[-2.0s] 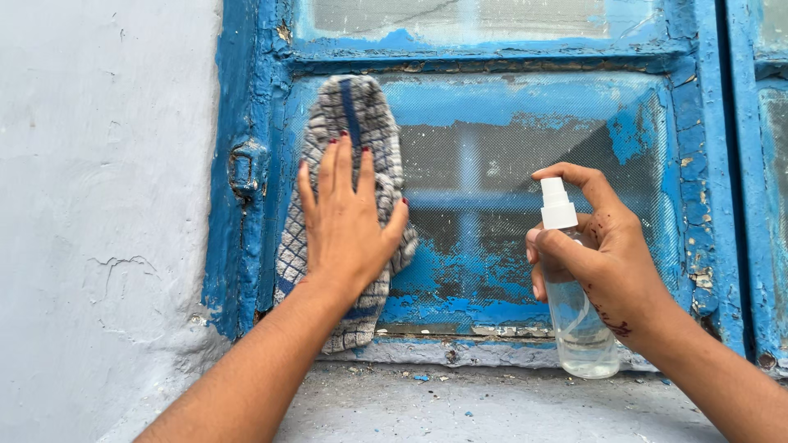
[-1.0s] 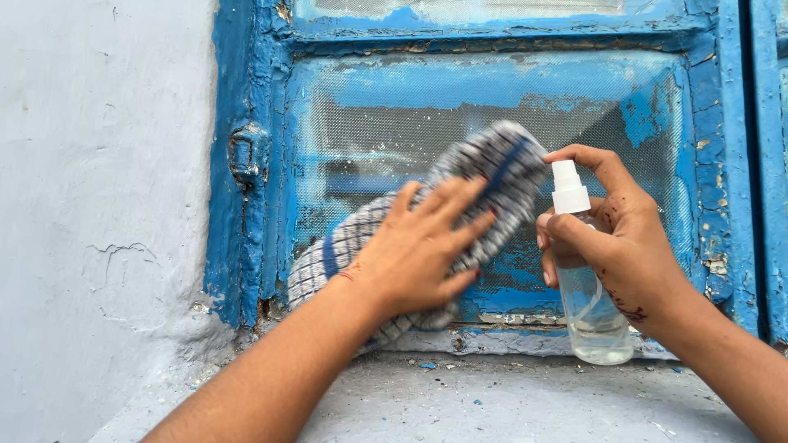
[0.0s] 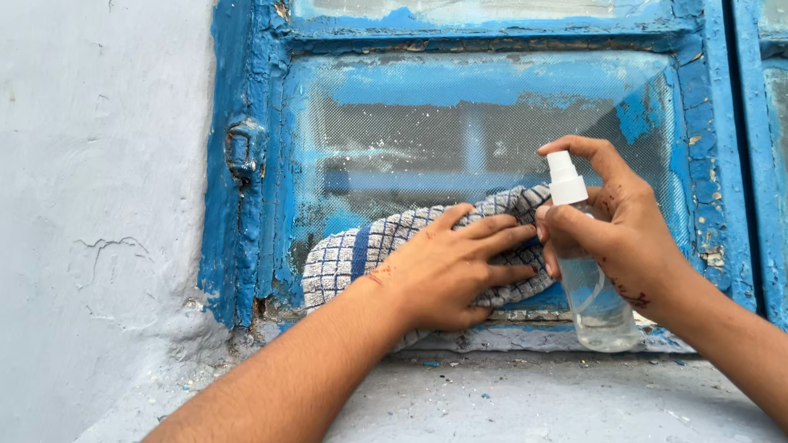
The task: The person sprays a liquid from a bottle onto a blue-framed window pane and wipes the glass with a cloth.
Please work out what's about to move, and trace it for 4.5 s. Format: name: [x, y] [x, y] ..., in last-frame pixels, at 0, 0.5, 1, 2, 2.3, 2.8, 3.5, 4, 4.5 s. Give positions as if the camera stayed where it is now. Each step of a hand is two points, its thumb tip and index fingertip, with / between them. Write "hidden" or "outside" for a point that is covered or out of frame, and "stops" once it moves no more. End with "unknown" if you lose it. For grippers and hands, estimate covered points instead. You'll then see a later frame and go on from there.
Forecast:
grey checked cloth with blue stripes: [428, 261] [356, 206] [350, 189] [548, 261] [581, 243] [548, 200] [539, 217] [542, 192] [582, 246]
clear spray bottle with white nozzle: [587, 256] [586, 261] [611, 249] outside outside outside outside stops
left hand: [486, 314]/[523, 267] [412, 204]/[409, 147] [385, 174]/[381, 128] [605, 290]/[623, 246] [651, 268]/[675, 225] [602, 182]/[596, 137] [615, 215]/[611, 165] [570, 157]/[557, 116] [640, 289]/[654, 223]
right hand: [549, 221]/[548, 159] [542, 219]/[541, 152] [556, 204]/[559, 128] [737, 182]/[762, 124] [740, 191]/[763, 130] [740, 198]/[744, 147] [750, 194]/[772, 137] [744, 195]/[764, 139] [740, 198]/[761, 141]

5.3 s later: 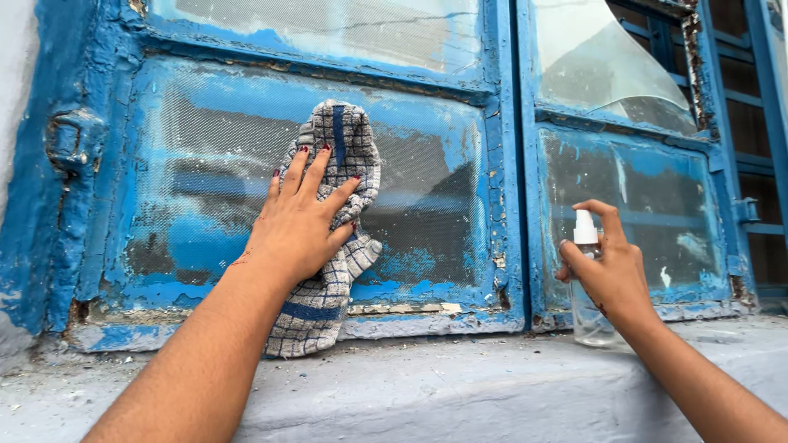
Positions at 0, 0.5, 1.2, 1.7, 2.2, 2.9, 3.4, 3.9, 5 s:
grey checked cloth with blue stripes: [323, 231] [324, 235] [302, 235] [372, 200] [382, 205] [287, 166] [385, 194] [363, 204] [446, 200]
clear spray bottle with white nozzle: [591, 281] [584, 285] [559, 280] [559, 280] [559, 280] [559, 280] [559, 280] hidden hidden
left hand: [352, 227]/[356, 179] [355, 231]/[358, 180] [306, 155]/[310, 151] [361, 214]/[318, 173] [358, 214]/[353, 176] [255, 174]/[242, 137] [353, 214]/[351, 163] [254, 182]/[227, 100] [224, 161]/[192, 128]
right hand: [561, 243]/[577, 206] [565, 238]/[606, 200] [272, 285]/[317, 194] [440, 223]/[400, 174] [397, 197]/[444, 166] [294, 184]/[293, 134] [384, 210]/[384, 149] [327, 233]/[319, 181] [400, 178]/[411, 137]

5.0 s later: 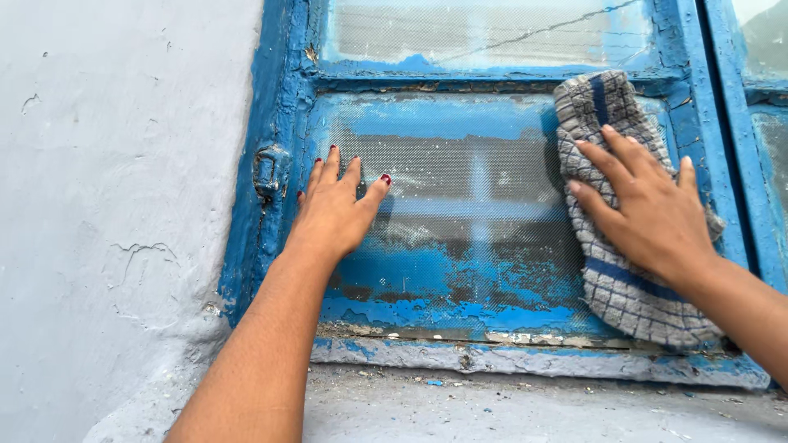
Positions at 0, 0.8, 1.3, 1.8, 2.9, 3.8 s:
grey checked cloth with blue stripes: [630, 212] [615, 224] [471, 218] [426, 208] [464, 283] [537, 271]
left hand: [384, 184]/[354, 157] [358, 207]/[342, 193] [305, 202]/[301, 203] [296, 191]/[293, 181] [310, 206]/[310, 215] [339, 247]/[328, 204]
right hand: [569, 189]/[575, 143] [547, 205]/[547, 159] [404, 226]/[379, 190] [349, 207]/[337, 170] [406, 322]/[370, 293] [487, 271]/[445, 236]

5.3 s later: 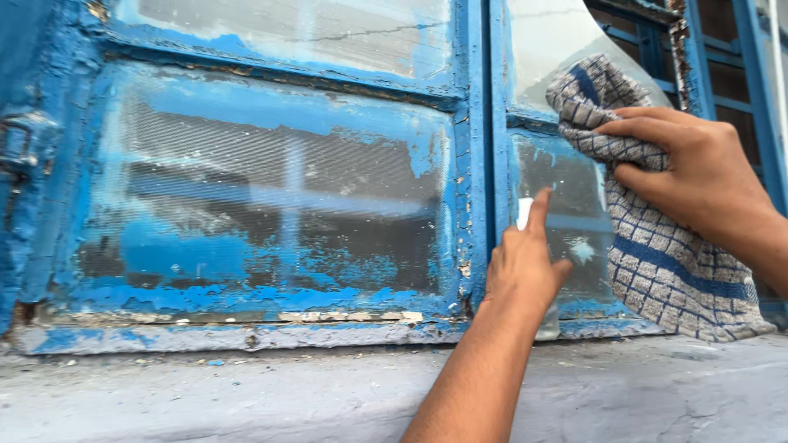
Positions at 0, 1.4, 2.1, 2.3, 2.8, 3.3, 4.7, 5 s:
grey checked cloth with blue stripes: [659, 203] [376, 252] [227, 240] [223, 265] [282, 218] [321, 174] [232, 229] [342, 182]
clear spray bottle with white nozzle: [534, 271] [91, 268] [39, 278] [37, 267] [36, 275] [32, 269] [37, 266] [40, 267]
left hand: [565, 270]/[535, 187] [137, 227]/[123, 164] [77, 230]/[49, 159] [67, 222]/[27, 156] [69, 231]/[35, 159] [59, 227]/[34, 153] [66, 230]/[42, 151] [68, 233]/[49, 154]
right hand: [618, 168]/[604, 124] [330, 257]/[324, 199] [144, 247]/[129, 206] [128, 317]/[100, 292] [218, 206]/[196, 174] [270, 136]/[267, 100] [146, 210]/[137, 174] [295, 138]/[308, 106]

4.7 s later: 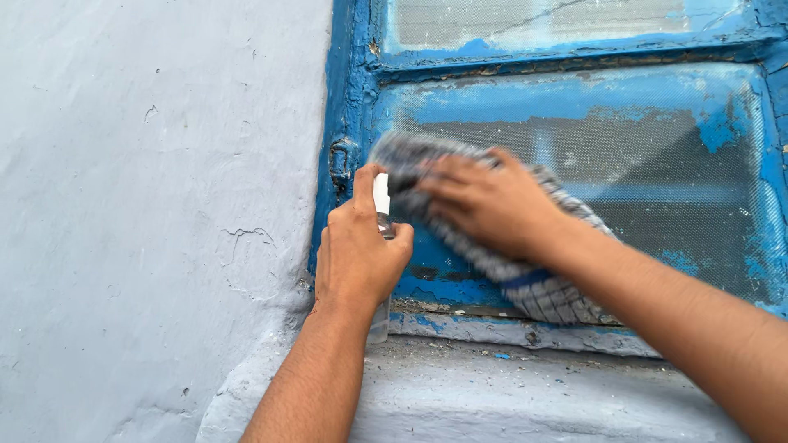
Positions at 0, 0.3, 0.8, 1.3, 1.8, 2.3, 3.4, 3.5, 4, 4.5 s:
grey checked cloth with blue stripes: [505, 228] [615, 170] [613, 217] [585, 264] [770, 186] [614, 267] [626, 265] [685, 222] [625, 259] [753, 191]
clear spray bottle with white nozzle: [377, 261] [378, 262] [384, 270] [387, 268] [387, 270] [385, 275] [453, 264] stops
left hand: [394, 231]/[376, 169] [395, 233]/[379, 170] [409, 239]/[396, 179] [419, 236]/[404, 176] [416, 240]/[404, 178] [414, 239]/[399, 178] [487, 229]/[469, 173] [488, 229]/[472, 175] [487, 225]/[474, 170] [490, 227]/[474, 169]
right hand: [435, 212]/[420, 182] [560, 130]/[567, 95] [558, 215]/[532, 188] [530, 302]/[477, 294] [686, 148]/[684, 95] [557, 295]/[484, 264] [570, 253]/[517, 239] [624, 198]/[576, 170] [541, 295]/[503, 248] [695, 144]/[693, 95]

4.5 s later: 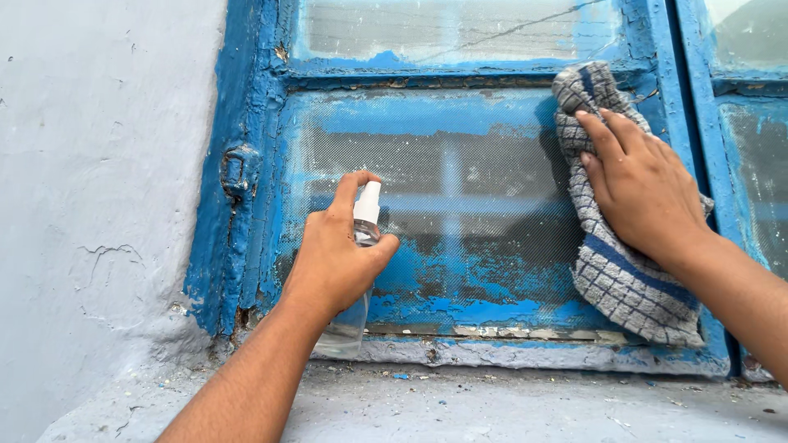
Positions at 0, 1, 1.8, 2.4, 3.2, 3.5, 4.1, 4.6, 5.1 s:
grey checked cloth with blue stripes: [628, 207] [618, 185] [549, 232] [539, 255] [627, 203] [534, 281] [632, 197] [564, 243] [581, 232]
clear spray bottle with white nozzle: [352, 273] [316, 277] [308, 288] [322, 293] [345, 288] [348, 302] [340, 278] [331, 284] [333, 284]
left hand: [389, 240]/[375, 180] [346, 240]/[330, 188] [339, 256]/[327, 204] [358, 261]/[346, 205] [378, 258]/[372, 205] [388, 262]/[379, 210] [371, 246]/[358, 194] [361, 244]/[346, 192] [361, 246]/[347, 195]
right hand: [580, 161]/[577, 115] [561, 148]/[550, 104] [502, 214]/[455, 179] [472, 257]/[438, 223] [562, 171]/[569, 116] [444, 330]/[400, 301] [562, 166]/[574, 112] [494, 236]/[456, 191] [493, 221]/[480, 169]

